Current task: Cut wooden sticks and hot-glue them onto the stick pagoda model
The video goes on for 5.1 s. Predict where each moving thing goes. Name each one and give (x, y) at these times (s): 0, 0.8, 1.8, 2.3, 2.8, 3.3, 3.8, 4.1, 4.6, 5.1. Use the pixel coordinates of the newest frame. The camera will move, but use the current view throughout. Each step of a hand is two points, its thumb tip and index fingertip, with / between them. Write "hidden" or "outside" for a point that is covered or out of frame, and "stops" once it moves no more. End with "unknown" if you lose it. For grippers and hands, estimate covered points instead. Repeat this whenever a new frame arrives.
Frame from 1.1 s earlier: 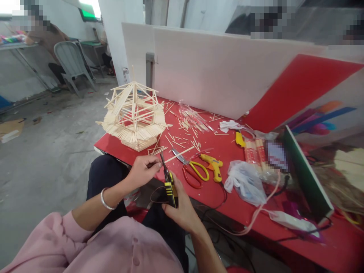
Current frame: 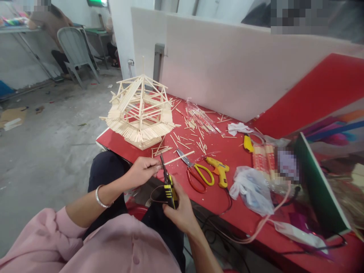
black and yellow cutting pliers: (168, 184) (178, 176) (167, 156) stops
red and yellow handled scissors: (194, 169) (194, 169) (189, 164) (186, 186) (171, 190) (150, 196) (160, 205) (155, 193) (151, 187) (148, 184)
thin wooden stick: (175, 159) hidden (156, 162) (160, 160) (160, 162) (147, 159) (153, 188) (145, 158) (145, 161) (143, 162)
left hand: (162, 167)/(155, 177) (170, 155)/(171, 140) (162, 163)/(159, 169) (162, 162)/(163, 158) (161, 162)/(163, 158) (151, 160)/(153, 156) (158, 185)/(154, 189) (144, 164)/(148, 161) (150, 166)/(151, 166) (148, 165)/(149, 169)
right hand: (165, 206)/(166, 175) (189, 203)/(167, 177) (199, 179)/(197, 168) (175, 188)/(184, 173) unknown

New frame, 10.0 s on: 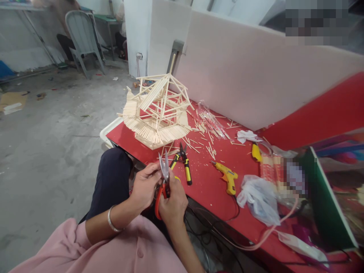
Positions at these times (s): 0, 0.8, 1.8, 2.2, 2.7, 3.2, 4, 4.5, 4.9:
red and yellow handled scissors: (163, 184) (160, 184) (161, 185) (160, 183) (162, 183) (160, 182) (204, 183) stops
yellow hot glue gun: (227, 174) (227, 174) (227, 174) (227, 174) (227, 174) (227, 174) (227, 174) (227, 175) (276, 191)
thin wooden stick: (159, 165) (157, 166) (159, 165) (158, 166) (159, 166) (157, 166) (160, 159) (154, 149) (146, 138)
left hand: (166, 172)/(164, 165) (163, 170)/(162, 166) (165, 173)/(164, 170) (165, 172)/(163, 169) (165, 172)/(163, 169) (164, 171)/(161, 168) (161, 163)/(160, 163) (155, 157)/(155, 152) (146, 139)/(146, 148)
right hand: (163, 185)/(169, 170) (160, 186)/(165, 169) (161, 186)/(165, 171) (161, 184)/(166, 170) (163, 185)/(167, 171) (160, 184)/(165, 169) (202, 186)/(212, 180) (227, 182)/(232, 185) (251, 182)/(252, 181)

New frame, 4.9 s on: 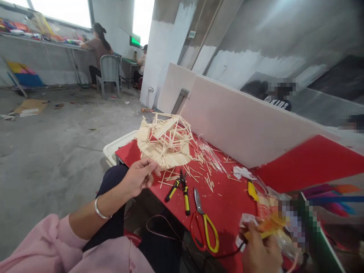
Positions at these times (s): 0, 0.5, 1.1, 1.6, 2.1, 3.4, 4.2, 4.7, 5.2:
yellow hot glue gun: (267, 227) (224, 142) (208, 123) (206, 119) (201, 118) stops
thin wooden stick: (158, 161) (163, 146) (164, 138) stops
left hand: (158, 162)/(156, 169) (165, 146)/(159, 150) (167, 137)/(163, 146) (165, 136)/(164, 141) (165, 136)/(164, 140) (164, 139)/(159, 143) stops
right hand: (247, 219)/(249, 219) (208, 154)/(219, 157) (202, 132)/(215, 129) (201, 129)/(215, 125) (198, 128)/(212, 122) (200, 128)/(210, 122) stops

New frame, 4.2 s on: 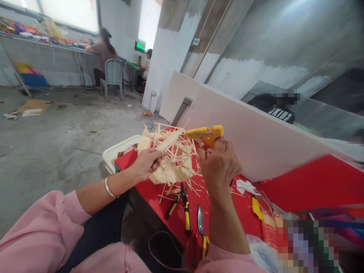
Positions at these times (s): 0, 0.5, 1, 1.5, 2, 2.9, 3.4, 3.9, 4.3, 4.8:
yellow hot glue gun: (206, 135) (207, 135) (208, 135) (206, 138) (204, 138) (188, 146) (190, 146) (201, 137) (236, 184) (217, 218)
right hand: (205, 145)/(215, 139) (206, 144)/(216, 138) (207, 145)/(217, 139) (207, 147)/(215, 143) (205, 149)/(213, 143) (195, 156)/(201, 145) (196, 155)/(204, 146) (203, 148)/(212, 140) (219, 188)/(232, 195) (213, 203)/(213, 200)

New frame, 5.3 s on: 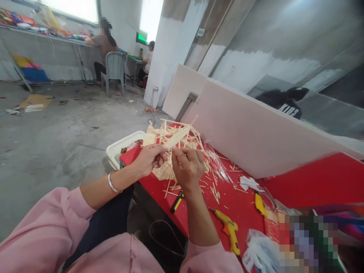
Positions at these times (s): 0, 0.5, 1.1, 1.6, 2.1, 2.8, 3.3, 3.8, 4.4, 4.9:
right hand: (177, 152)/(172, 147) (175, 150)/(171, 148) (175, 150)/(171, 148) (174, 150)/(170, 148) (174, 150)/(170, 149) (174, 150)/(170, 149) (173, 151)/(169, 150) (174, 151)/(169, 149) (173, 152)/(169, 155) (170, 148)/(165, 159)

